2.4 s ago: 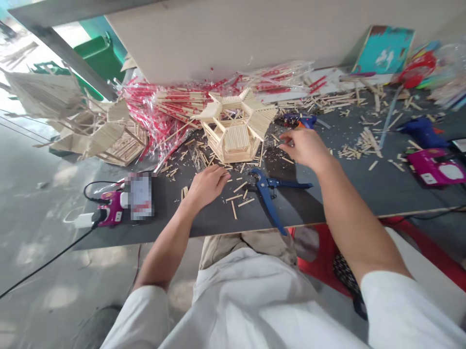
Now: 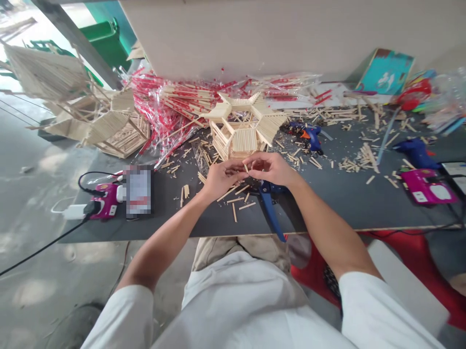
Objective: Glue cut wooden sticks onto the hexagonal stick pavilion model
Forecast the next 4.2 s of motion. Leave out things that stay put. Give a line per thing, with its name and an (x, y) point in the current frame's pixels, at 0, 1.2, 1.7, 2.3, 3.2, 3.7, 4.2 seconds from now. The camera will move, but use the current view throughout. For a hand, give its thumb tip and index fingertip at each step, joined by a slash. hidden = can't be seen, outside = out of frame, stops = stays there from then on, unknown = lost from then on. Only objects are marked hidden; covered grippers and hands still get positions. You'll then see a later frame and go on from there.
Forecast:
left hand: (249, 175)/(246, 166) (243, 175)/(240, 168) (241, 176)/(243, 173) (245, 176)/(244, 166) (242, 172)/(238, 165) (237, 168)/(237, 166) (243, 164)/(236, 166)
right hand: (249, 175)/(244, 165) (246, 173)/(245, 173) (246, 180)/(249, 178) (247, 177)/(252, 176) (244, 170)/(244, 167) (243, 173)/(244, 173) (245, 171)/(245, 172)

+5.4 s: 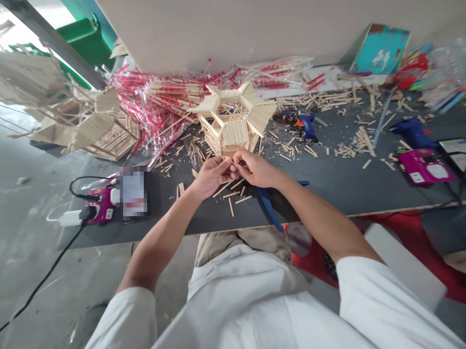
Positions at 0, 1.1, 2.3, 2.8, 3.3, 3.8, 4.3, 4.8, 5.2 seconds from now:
blue hot glue gun with orange trigger: (304, 122) (304, 122) (304, 122) (307, 122) (316, 102) (298, 100) (267, 122) (271, 118) (270, 117)
short cut wooden stick: (232, 160) (220, 153) (222, 150) (222, 152) (220, 150) (219, 144) (222, 140) stops
left hand: (233, 159)/(233, 168) (228, 154)/(221, 159) (234, 159)/(227, 163) (236, 160)/(228, 164) (234, 160)/(227, 164) (226, 153)/(216, 153) (228, 161)/(222, 146) (226, 163)/(220, 146) (225, 163)/(220, 146)
right hand: (236, 167)/(238, 166) (241, 167)/(240, 167) (308, 104)/(307, 99) (302, 125)/(313, 116) (312, 117)/(310, 116) (276, 129)/(293, 108) (259, 138)/(270, 126) (264, 136)/(279, 111) (264, 136)/(279, 111)

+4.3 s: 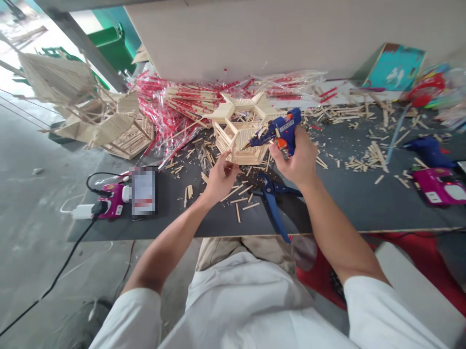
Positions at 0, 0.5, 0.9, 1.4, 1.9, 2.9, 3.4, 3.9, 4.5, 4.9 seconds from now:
blue hot glue gun with orange trigger: (281, 131) (285, 128) (285, 126) (280, 128) (279, 127) (276, 125) stops
right hand: (271, 147)/(282, 136) (276, 145)/(293, 122) (277, 144)/(293, 121) (277, 144)/(290, 123) (277, 144)/(288, 123) (277, 141)/(287, 120) (276, 139)/(285, 118) stops

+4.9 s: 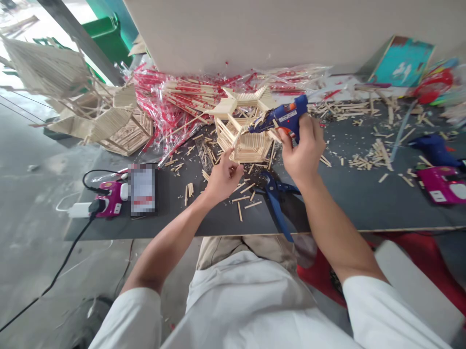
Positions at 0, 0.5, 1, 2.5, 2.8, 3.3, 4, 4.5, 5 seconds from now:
blue hot glue gun with orange trigger: (286, 116) (330, 106) (321, 135) stops
short cut wooden stick: (237, 139) (236, 149) (244, 160) (248, 146) (243, 139) (241, 141) (239, 140) stops
left hand: (240, 167)/(235, 147) (243, 162)/(232, 156) (250, 166)/(247, 167) (249, 163)/(245, 168) (247, 162)/(243, 167) (251, 164)/(246, 169) (231, 159)/(229, 147) (233, 160)/(233, 144) (233, 161)/(233, 144)
right hand: (282, 132)/(291, 114) (305, 124)/(325, 113) (322, 127)/(330, 115) (251, 154)/(248, 145) (246, 145)/(242, 136) (244, 148)/(241, 139) stops

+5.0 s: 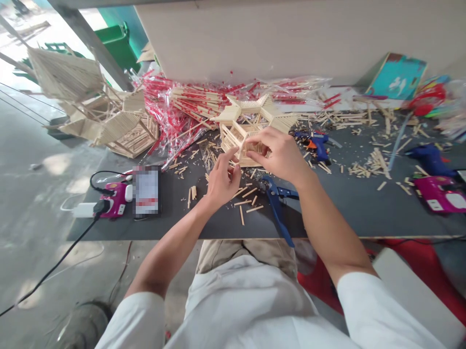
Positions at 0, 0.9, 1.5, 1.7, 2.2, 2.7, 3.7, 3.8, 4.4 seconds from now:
left hand: (237, 166)/(237, 150) (240, 173)/(245, 155) (239, 172)/(244, 152) (239, 171)/(244, 151) (238, 170)/(244, 151) (239, 171)/(244, 151) (240, 173)/(244, 149) stops

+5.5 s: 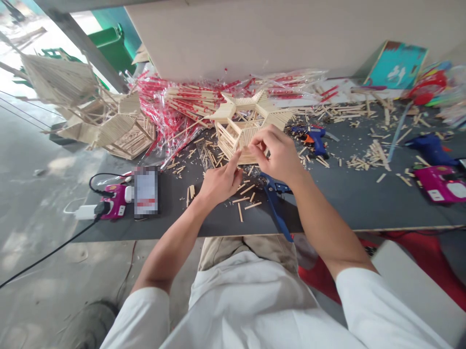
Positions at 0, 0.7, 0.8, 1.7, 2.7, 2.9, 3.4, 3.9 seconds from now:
left hand: (238, 171)/(239, 149) (240, 172)/(242, 159) (240, 172)/(242, 160) (239, 173)/(242, 171) (240, 189)/(231, 190) (241, 188)/(232, 190) (236, 188)/(230, 191) (231, 176)/(228, 177)
right hand: (252, 147)/(251, 149) (304, 115)/(302, 116) (325, 105)/(322, 109) unknown

